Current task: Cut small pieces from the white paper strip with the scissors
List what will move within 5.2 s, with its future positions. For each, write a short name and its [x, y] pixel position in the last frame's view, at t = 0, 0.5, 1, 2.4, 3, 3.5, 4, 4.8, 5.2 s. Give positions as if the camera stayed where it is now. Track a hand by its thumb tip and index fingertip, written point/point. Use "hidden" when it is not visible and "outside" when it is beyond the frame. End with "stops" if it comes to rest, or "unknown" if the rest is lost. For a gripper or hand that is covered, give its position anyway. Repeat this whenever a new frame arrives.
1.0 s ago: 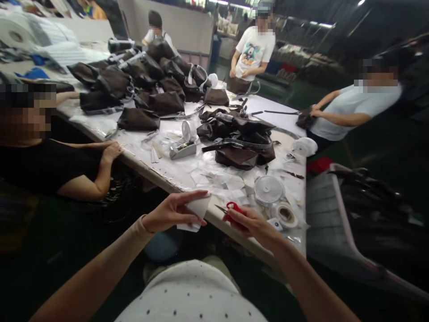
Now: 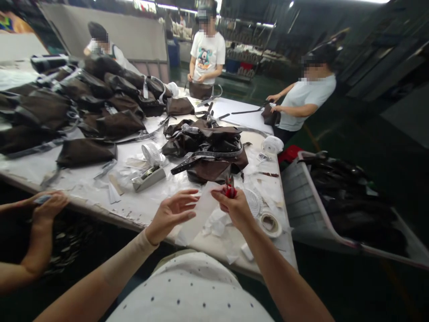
red-handled scissors: [230, 189] [238, 183] [231, 177] [208, 176] [211, 173] [210, 173] [215, 170] [216, 161] [218, 156]
white paper strip: [199, 212] [211, 214] [208, 213] [189, 189] [192, 188] [192, 188] [188, 186] [192, 192] [194, 188]
left hand: [195, 214]/[200, 198] [219, 196]/[220, 195] [213, 209]/[216, 195] [193, 184]/[201, 167] [197, 182]/[204, 166] [199, 183]/[205, 165] [192, 175]/[196, 156] [198, 181]/[203, 179] [197, 180]/[196, 157]
right hand: [212, 191]/[213, 194] [222, 187]/[219, 187] [216, 183]/[215, 182] [204, 178]/[203, 189] [205, 177]/[206, 187] [201, 178]/[205, 188] [204, 176]/[203, 174] [203, 164]/[205, 166] [203, 158]/[206, 160]

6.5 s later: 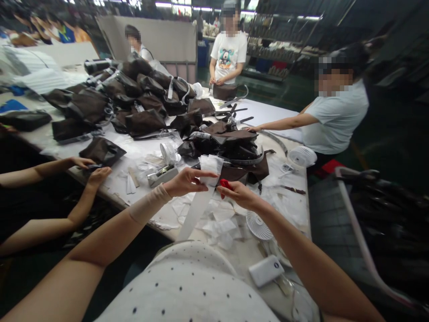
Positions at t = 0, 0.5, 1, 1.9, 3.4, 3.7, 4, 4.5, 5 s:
red-handled scissors: [223, 184] [224, 183] [231, 185] [230, 165] [230, 182] [229, 181] [225, 178] stops
left hand: [209, 190]/[218, 176] [211, 189]/[222, 176] [209, 188]/[218, 171] [209, 191]/[217, 187] [209, 182]/[217, 166] [207, 181]/[216, 164] [209, 182]/[219, 164] [210, 183]/[221, 162] [212, 184]/[223, 162]
right hand: [218, 188]/[222, 199] [216, 186]/[221, 198] [219, 192]/[228, 195] [216, 170]/[220, 172] [222, 183]/[222, 192] [222, 182]/[222, 191] [218, 181]/[218, 189] stops

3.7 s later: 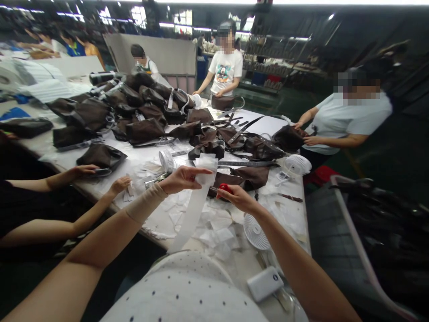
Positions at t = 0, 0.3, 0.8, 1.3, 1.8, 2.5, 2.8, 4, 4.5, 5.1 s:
red-handled scissors: [225, 189] [221, 186] [222, 184] [220, 185] [221, 183] [222, 189] [242, 170] [237, 161] [230, 189] [231, 187]
white paper strip: [195, 202] [195, 202] [195, 202] [196, 204] [196, 205] [195, 206] [203, 203] [197, 201] [205, 176] [206, 179]
left hand: [203, 189]/[212, 172] [204, 190]/[214, 172] [206, 191]/[217, 170] [208, 192]/[218, 171] [208, 195]/[219, 171] [209, 191]/[218, 168] [210, 189]/[214, 181] [214, 187]/[220, 175] [205, 188]/[211, 171] [206, 188]/[214, 166]
right hand: [218, 190]/[217, 199] [213, 189]/[214, 197] [214, 187]/[217, 197] [212, 187]/[216, 197] [211, 186]/[215, 197] [210, 193]/[211, 195] [226, 173]/[227, 175] [219, 163]/[224, 165] [226, 187]/[224, 197] [226, 186]/[225, 198]

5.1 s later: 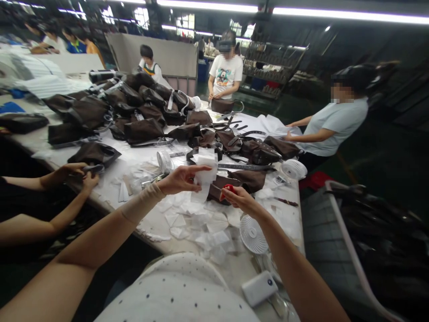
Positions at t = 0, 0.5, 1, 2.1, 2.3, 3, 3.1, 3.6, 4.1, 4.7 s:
red-handled scissors: [228, 190] [223, 189] [221, 189] [236, 171] [236, 170] [235, 166] [241, 167] [239, 191] [231, 191] [230, 191]
white paper strip: [203, 182] [201, 205] [207, 197] [205, 205] [213, 183] [215, 184] [214, 185] [212, 178] [213, 189] [213, 201]
left hand: [203, 190]/[212, 168] [208, 194]/[219, 174] [209, 197]/[222, 176] [211, 197]/[215, 192] [211, 202]/[214, 192] [214, 191]/[218, 183] [214, 188]/[218, 177] [210, 190]/[216, 166] [210, 193]/[222, 172] [211, 195]/[224, 173]
right hand: [223, 189]/[222, 200] [218, 191]/[220, 201] [213, 192]/[217, 201] [225, 174]/[227, 176] [222, 174]/[226, 175] [221, 167]/[225, 169] [230, 165]/[229, 171] [234, 191]/[231, 201] [227, 190]/[226, 203] [225, 193]/[228, 204]

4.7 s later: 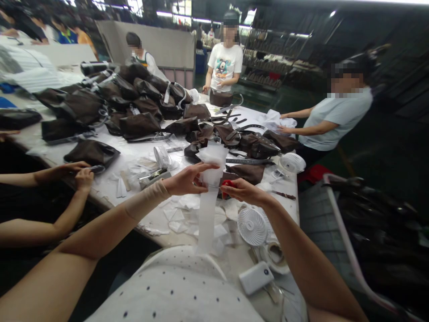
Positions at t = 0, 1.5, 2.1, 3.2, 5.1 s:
red-handled scissors: [226, 185] [242, 162] [240, 161] [238, 189] [229, 184]
left hand: [207, 189]/[220, 166] [213, 187]/[218, 173] [214, 188]/[218, 174] [212, 185]/[217, 168] [216, 191]/[228, 170]
right hand: [220, 187]/[224, 198] [226, 166]/[229, 168] [223, 162]/[231, 166] [230, 187]/[234, 201] [219, 184]/[226, 195]

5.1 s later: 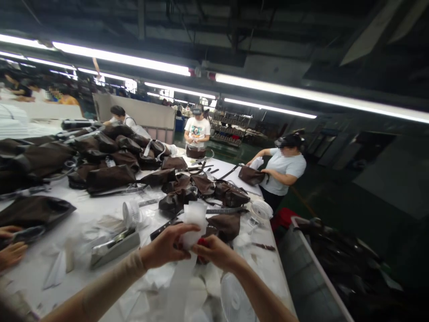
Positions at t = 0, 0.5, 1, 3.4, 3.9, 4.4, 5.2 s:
red-handled scissors: [202, 244] [211, 245] [213, 252] [223, 230] [217, 228] [226, 226] [219, 250]
white paper strip: [185, 265] [187, 247] [188, 233] [205, 244] [199, 246] [196, 244] [195, 237]
right hand: [192, 246]/[200, 259] [194, 259]/[202, 255] [200, 256]/[202, 255] [208, 228]/[213, 232] [206, 228]/[210, 231] [217, 225]/[217, 229] [213, 248]/[214, 266]

